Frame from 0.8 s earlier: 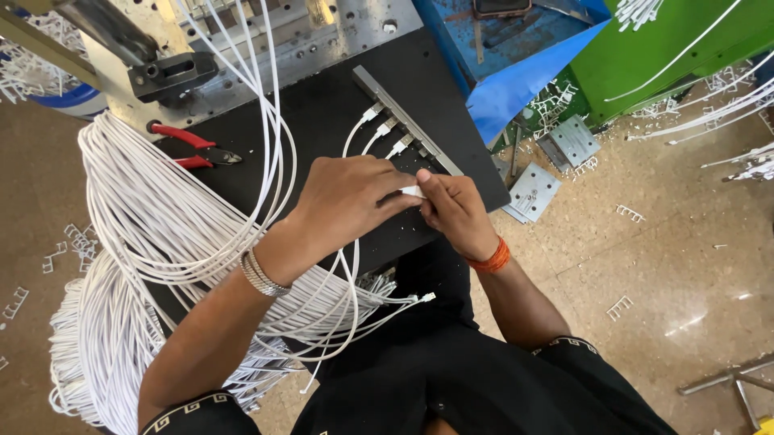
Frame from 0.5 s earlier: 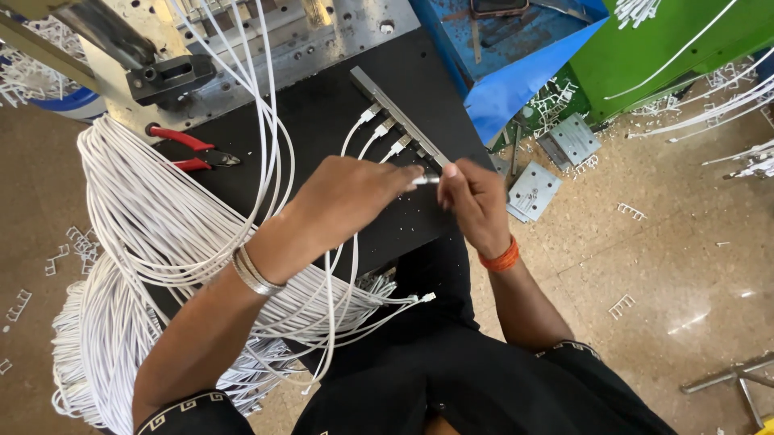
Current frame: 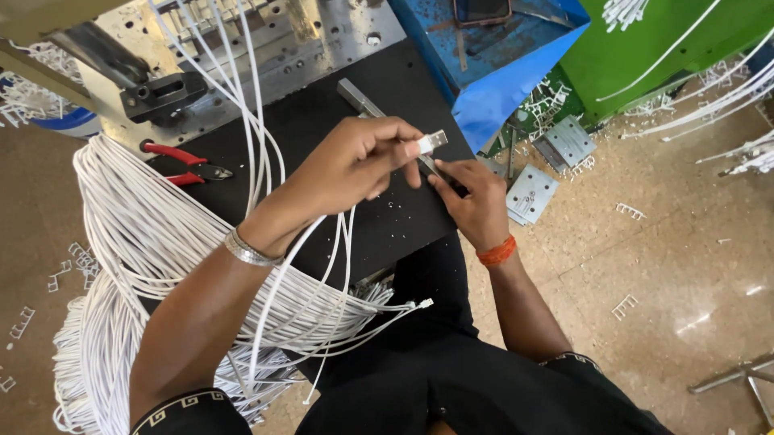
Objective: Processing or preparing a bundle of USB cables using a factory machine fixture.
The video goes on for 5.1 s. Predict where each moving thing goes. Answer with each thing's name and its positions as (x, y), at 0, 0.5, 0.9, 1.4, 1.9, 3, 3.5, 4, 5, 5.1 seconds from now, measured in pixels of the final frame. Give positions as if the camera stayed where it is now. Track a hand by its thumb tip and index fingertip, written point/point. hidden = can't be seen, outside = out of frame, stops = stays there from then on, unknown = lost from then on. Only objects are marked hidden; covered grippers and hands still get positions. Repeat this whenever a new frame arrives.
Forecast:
metal fixture bar: hidden hidden hidden hidden hidden (312, 60) (277, 76) (239, 68) (362, 115) (353, 118)
white USB cable: (278, 272) (323, 267) (338, 266) (369, 251) (378, 258) stops
bunch of four white USB cables: (258, 139) (258, 139) (258, 139) (258, 139) (258, 139) (325, 169) (329, 205) (314, 207) (237, 420) (239, 377)
white plastic molding runner: hidden hidden hidden hidden hidden (315, 59) (259, 98) hidden hidden hidden
left hand: (416, 146)/(427, 151) (401, 151)/(401, 148) (408, 158)/(405, 159) (430, 177)/(408, 159) (189, 80)/(218, 71) (321, 179)/(329, 204) (194, 100)/(188, 97) (251, 206)/(286, 182) (189, 414)/(201, 401) (187, 410)/(210, 407)
right hand: (432, 178)/(437, 161) (441, 166)/(441, 161) (441, 168)/(442, 163) (439, 172)/(439, 163) (339, 22)/(336, 16) (351, 22)/(370, 43) (336, 47)/(363, 78) (327, 53)/(337, 91) (412, 103)/(437, 116) (407, 116)/(419, 113)

